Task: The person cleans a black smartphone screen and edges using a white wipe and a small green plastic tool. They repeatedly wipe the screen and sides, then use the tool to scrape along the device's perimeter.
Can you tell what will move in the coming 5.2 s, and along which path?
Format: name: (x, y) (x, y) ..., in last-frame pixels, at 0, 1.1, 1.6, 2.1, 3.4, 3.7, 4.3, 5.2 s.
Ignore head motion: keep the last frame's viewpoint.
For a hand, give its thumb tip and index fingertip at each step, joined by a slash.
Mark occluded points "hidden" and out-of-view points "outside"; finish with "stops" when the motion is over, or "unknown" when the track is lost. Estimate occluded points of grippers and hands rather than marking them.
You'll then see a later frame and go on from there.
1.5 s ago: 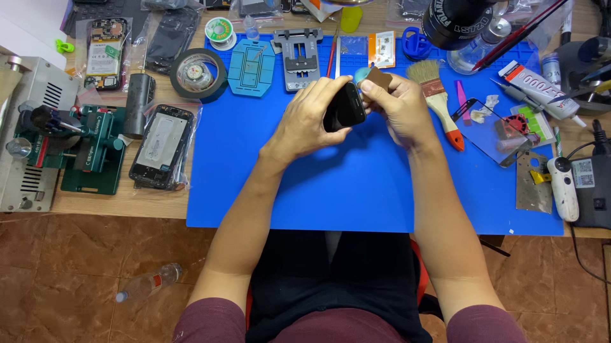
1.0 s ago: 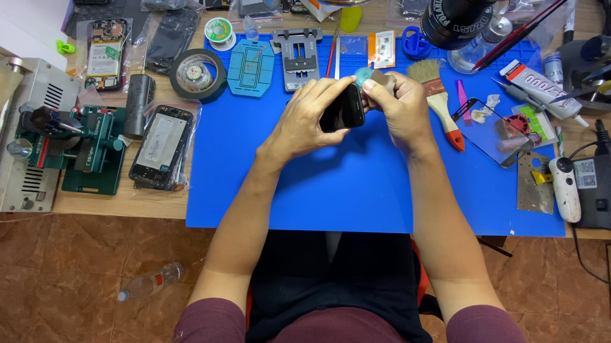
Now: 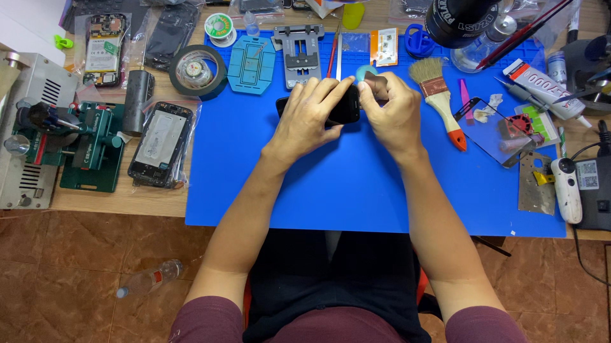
black smartphone: (320, 106) (317, 109) (302, 95) (313, 100) (319, 102) (319, 103) (325, 110) (329, 116)
thin metal pry card: (374, 85) (363, 87) (360, 82) (356, 91) (357, 95) (359, 93) (366, 90) (374, 83)
left hand: (338, 130)/(351, 82) (337, 126)/(340, 82) (314, 72)/(298, 65) (316, 75)/(315, 66) (322, 81)/(318, 61) (324, 83)/(321, 63) (333, 90)/(331, 70) (337, 91)/(337, 80)
right hand: (364, 85)/(367, 93) (353, 88)/(361, 98) (346, 89)/(344, 87) (342, 97)/(346, 106) (344, 97)/(360, 117) (346, 96)/(350, 106) (352, 91)/(359, 106) (357, 83)/(358, 91)

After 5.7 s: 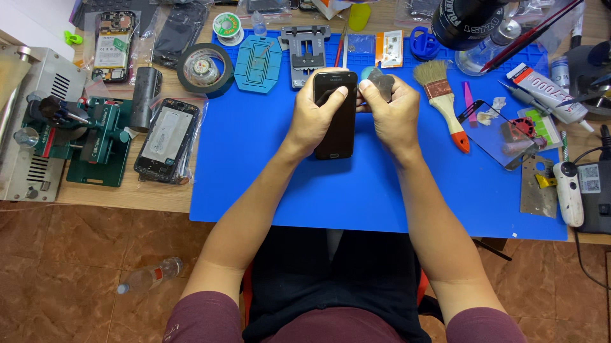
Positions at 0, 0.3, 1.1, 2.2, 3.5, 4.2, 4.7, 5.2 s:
black smartphone: (335, 115) (338, 115) (325, 110) (333, 112) (314, 103) stops
thin metal pry card: (379, 84) (376, 88) (360, 97) (373, 86) (348, 110) (357, 93) (356, 93) (351, 105)
left hand: (345, 91)/(344, 76) (348, 97)/(348, 74) (333, 90)/(332, 71) (344, 96)/(343, 78) (318, 80)/(314, 64) (327, 84)/(325, 65) (329, 87)/(327, 67) (325, 83)/(321, 66)
right hand: (364, 84)/(365, 93) (369, 91)/(373, 103) (348, 101)/(371, 115) (361, 86)/(360, 91) (341, 118)/(350, 124) (345, 96)/(350, 106) (345, 99)/(352, 106) (345, 113)/(357, 121)

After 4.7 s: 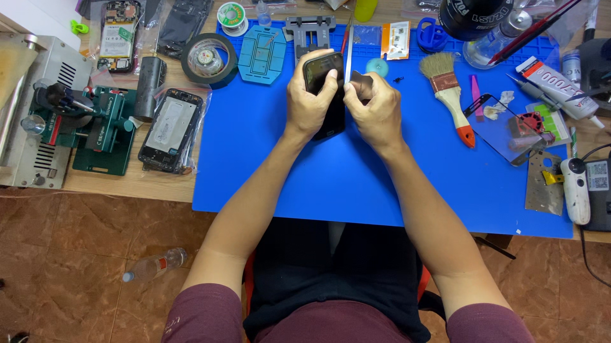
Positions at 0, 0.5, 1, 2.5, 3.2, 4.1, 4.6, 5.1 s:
black smartphone: (325, 96) (321, 95) (319, 95) (325, 105) (314, 95) (344, 90) (334, 114) (325, 111)
thin metal pry card: (360, 85) (355, 97) (354, 107) (356, 99) (366, 95) (387, 69) (377, 68) (379, 72)
left hand: (333, 77)/(332, 57) (329, 74)/(325, 56) (324, 73)/(320, 57) (318, 60)/(339, 82) (306, 53)/(322, 60) (317, 74)/(322, 73) (338, 89)/(357, 117) (334, 92)/(347, 112)
right hand: (349, 90)/(356, 98) (348, 105)/(361, 113) (347, 118)/(359, 125) (346, 109)/(343, 108) (353, 104)/(357, 81) (376, 74)/(372, 84) (375, 75)/(364, 71) (379, 84)/(390, 85)

